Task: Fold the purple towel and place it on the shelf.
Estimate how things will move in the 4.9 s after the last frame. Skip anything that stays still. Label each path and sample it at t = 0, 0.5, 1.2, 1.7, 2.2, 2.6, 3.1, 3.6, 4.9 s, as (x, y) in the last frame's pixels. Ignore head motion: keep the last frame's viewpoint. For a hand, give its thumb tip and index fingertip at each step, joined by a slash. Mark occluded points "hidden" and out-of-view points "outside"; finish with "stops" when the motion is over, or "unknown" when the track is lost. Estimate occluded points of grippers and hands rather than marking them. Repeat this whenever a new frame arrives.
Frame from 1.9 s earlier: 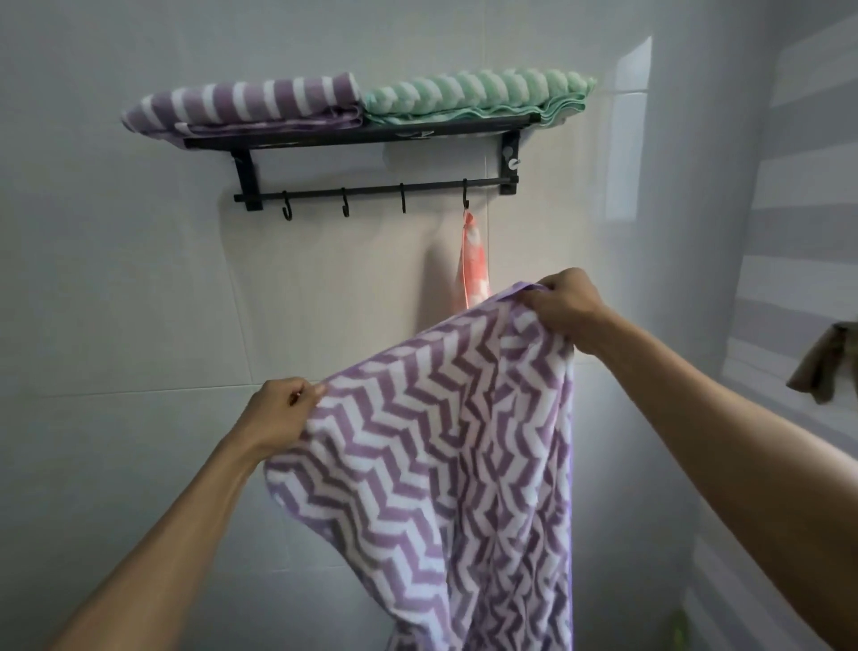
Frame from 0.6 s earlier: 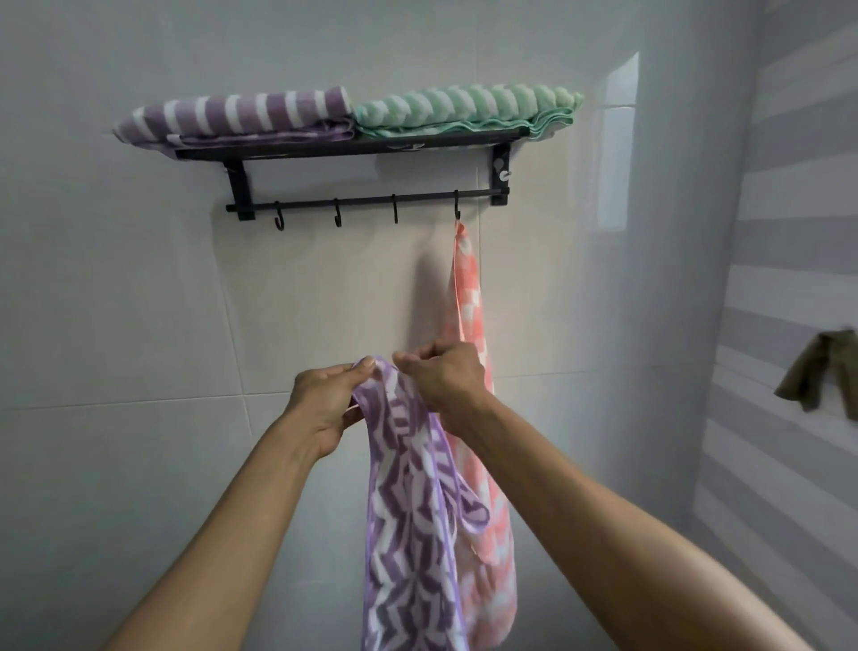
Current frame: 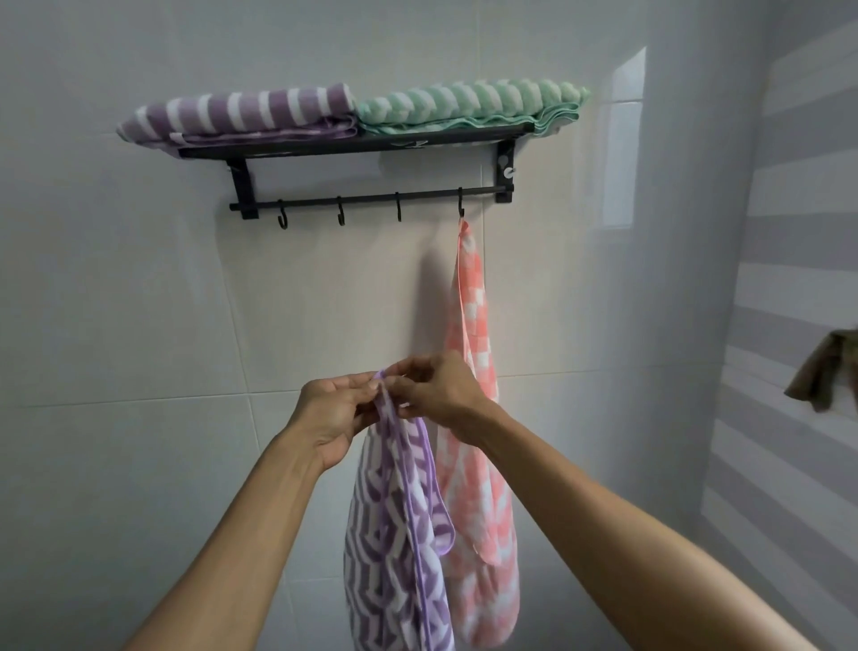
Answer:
purple and white chevron towel: (398, 523) (403, 530) (372, 495) (383, 498) (392, 490) (386, 475) (387, 495) (397, 565) (363, 605)
left hand: (378, 390)/(388, 382) (385, 396)/(397, 380) (292, 344)/(314, 331) (222, 376)/(247, 364) (240, 350)/(246, 356) (221, 319)/(235, 330) (243, 350)/(256, 373) (288, 446)/(294, 473) (259, 451)/(277, 452)
right hand: (390, 383)/(389, 383) (385, 367)/(396, 380) (466, 499)/(456, 489) (484, 333)/(497, 352) (495, 320)/(504, 318) (495, 289)/(501, 304) (488, 326)/(488, 346) (493, 469)/(499, 491) (482, 436)/(466, 441)

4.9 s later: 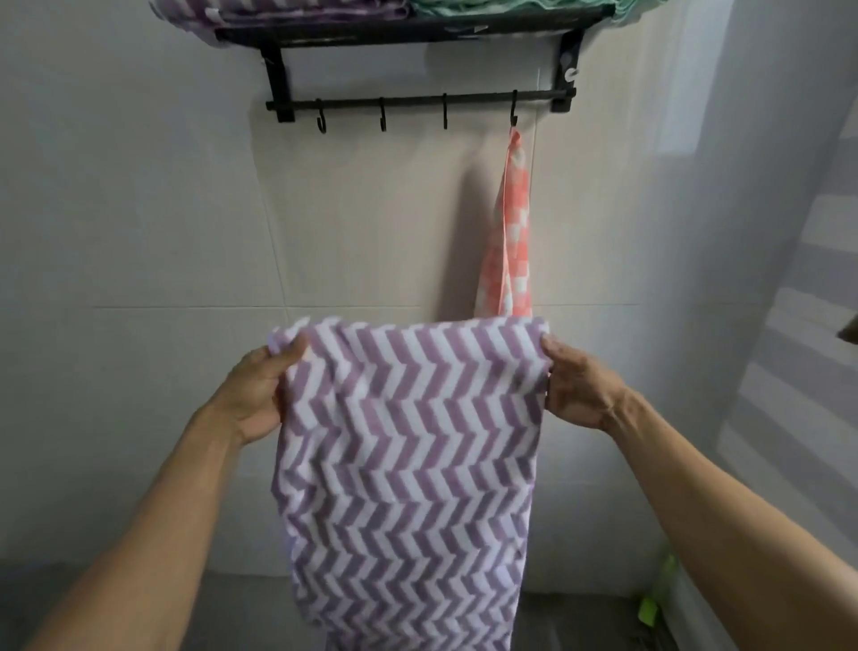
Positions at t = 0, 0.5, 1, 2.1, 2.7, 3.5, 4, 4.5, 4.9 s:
purple and white chevron towel: (409, 483) (437, 493) (434, 493) (416, 478) (419, 484) (407, 481) (415, 480) (400, 460) (413, 477)
left hand: (316, 343)/(328, 351) (319, 370)/(324, 375) (319, 373)/(322, 368) (299, 333)/(288, 320) (311, 367)/(304, 357) (320, 365)/(311, 385) (319, 382)/(327, 388) (303, 390)/(303, 398) (302, 351)/(284, 346)
right hand: (528, 347)/(507, 354) (526, 358)/(517, 371) (539, 348)/(531, 350) (523, 328)/(522, 321) (529, 354)/(533, 347) (519, 381)/(518, 394) (500, 373)/(504, 394) (507, 360)/(505, 370) (510, 337)/(518, 341)

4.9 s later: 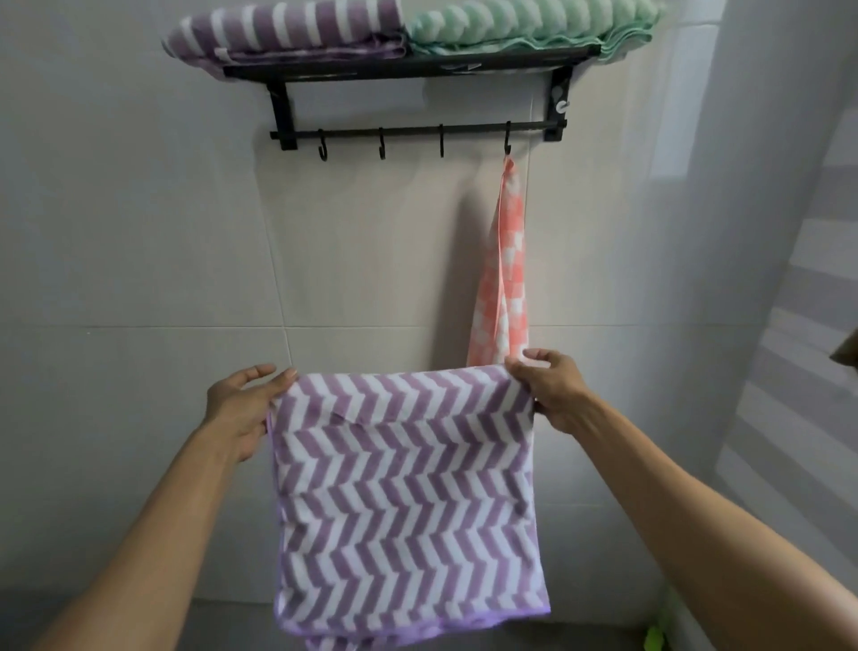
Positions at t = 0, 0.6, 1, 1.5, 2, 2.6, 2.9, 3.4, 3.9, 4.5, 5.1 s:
purple and white chevron towel: (408, 499) (416, 428) (407, 416) (398, 473) (415, 483) (389, 311) (392, 313) (388, 344) (381, 394) (359, 400) (358, 374)
left hand: (299, 372)/(281, 366) (313, 389)/(311, 348) (301, 328)/(293, 316) (313, 393)/(303, 412) (330, 445)/(327, 436) (225, 250)/(248, 249) (236, 288)/(241, 295) (243, 316)/(255, 328) (256, 355)/(278, 379) (246, 365)/(254, 369) (249, 353)/(257, 350)
right hand: (504, 358)/(512, 362) (521, 360)/(517, 341) (524, 325)/(519, 320) (492, 414)/(488, 417) (511, 441)/(490, 444) (529, 284)/(532, 272) (535, 287)/(529, 285) (531, 309)/(516, 299) (495, 354)/(470, 381) (447, 374)/(454, 375) (459, 362)/(474, 387)

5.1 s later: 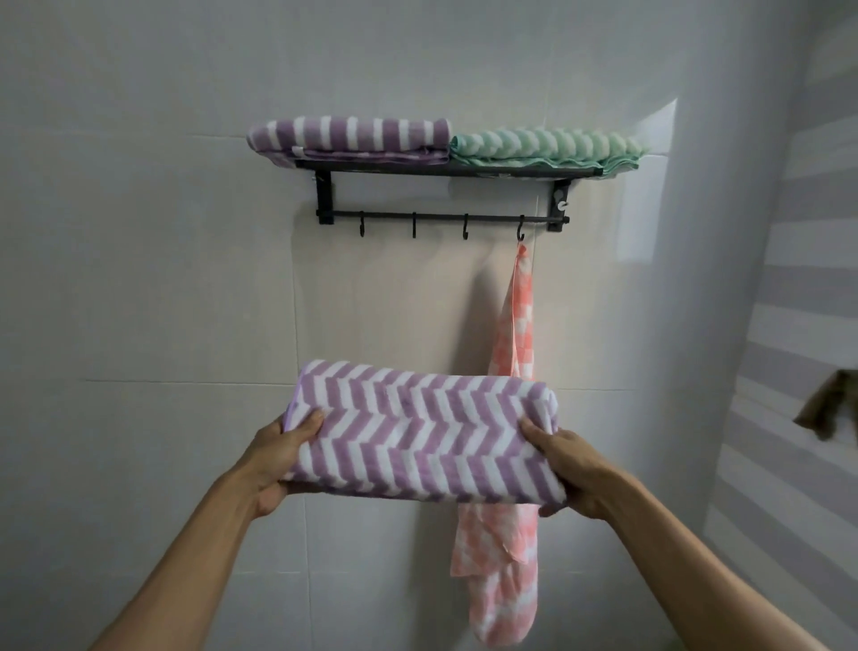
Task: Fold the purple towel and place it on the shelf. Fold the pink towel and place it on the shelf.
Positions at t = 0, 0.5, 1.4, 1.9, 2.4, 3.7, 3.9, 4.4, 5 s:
purple and white chevron towel: (422, 432) (444, 371) (357, 88) (350, 61) (357, 99) (351, 101) (358, 103) (431, 132) (431, 132)
left hand: (326, 412)/(322, 408) (333, 361)/(320, 367) (234, 65)/(236, 73) (248, 37)/(240, 48) (265, 100)/(271, 97) (271, 57)/(272, 85) (277, 64)/(277, 76) (358, 105)/(357, 123) (491, 287)/(491, 294)
right hand: (517, 422)/(522, 445) (572, 374)/(567, 390) (463, 77)/(463, 96) (434, 58)/(440, 78) (449, 97)/(437, 105) (414, 64)/(420, 89) (418, 81)/(419, 99) (484, 131)/(485, 131) (593, 289)/(585, 289)

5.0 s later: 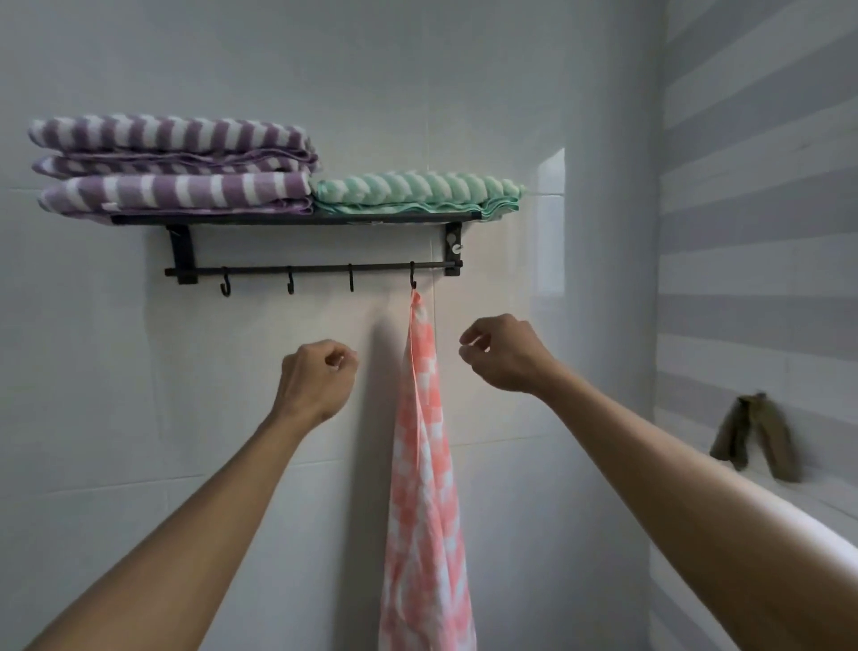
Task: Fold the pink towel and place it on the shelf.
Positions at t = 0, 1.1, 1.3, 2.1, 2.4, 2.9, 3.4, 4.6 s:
pink and white checked towel: (424, 490) (421, 403) (416, 395) (411, 426) (411, 483) (437, 604) outside (305, 612)
left hand: (351, 353)/(355, 360) (406, 332)/(404, 345) (397, 314)/(398, 329) (368, 297)/(369, 315) (306, 325)/(314, 341) (384, 461)/(386, 474) (182, 470)/(200, 478) (218, 456)/(223, 459)
right hand: (467, 347)/(463, 345) (418, 316)/(417, 314) (418, 305)/(422, 306) (429, 380)/(430, 377) (493, 453)/(508, 458) (412, 467)/(420, 451) (274, 633)/(291, 594) (380, 534)/(403, 531)

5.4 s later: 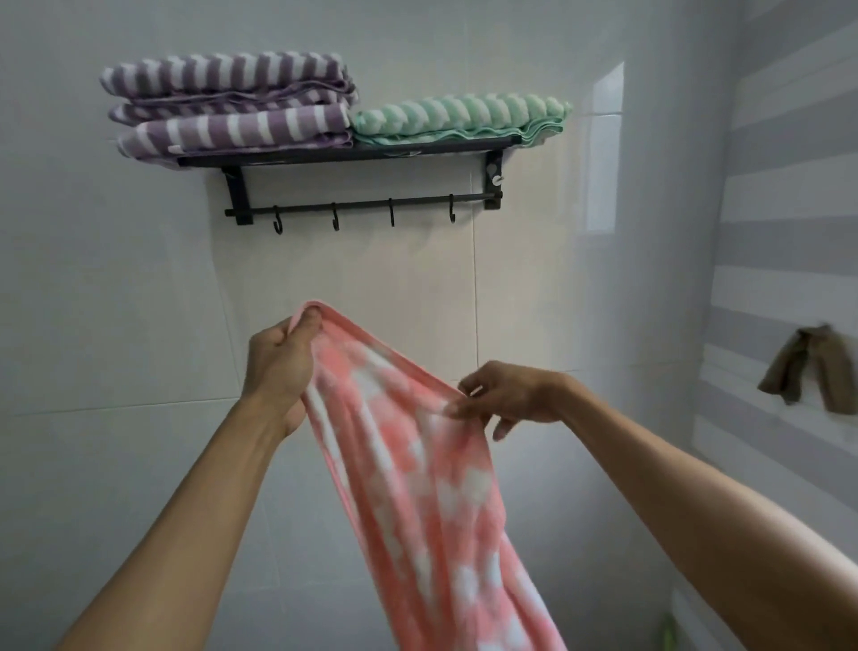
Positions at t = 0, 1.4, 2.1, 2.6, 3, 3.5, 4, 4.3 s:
pink and white checked towel: (429, 490) (421, 541) (397, 521) (395, 521) (416, 520) (388, 509) (364, 524) (348, 522)
left hand: (319, 310)/(330, 329) (374, 380)/(371, 394) (314, 368)/(292, 382) (329, 370)/(337, 374) (371, 367)/(394, 369) (323, 354)/(337, 358) (227, 379)/(245, 377) (186, 372)/(201, 367)
right hand: (446, 412)/(456, 420) (382, 388)/(407, 392) (472, 366)/(473, 360) (390, 374)/(399, 382) (370, 347)/(377, 365) (426, 446)/(420, 432) (503, 392)/(492, 402) (462, 383)/(458, 399)

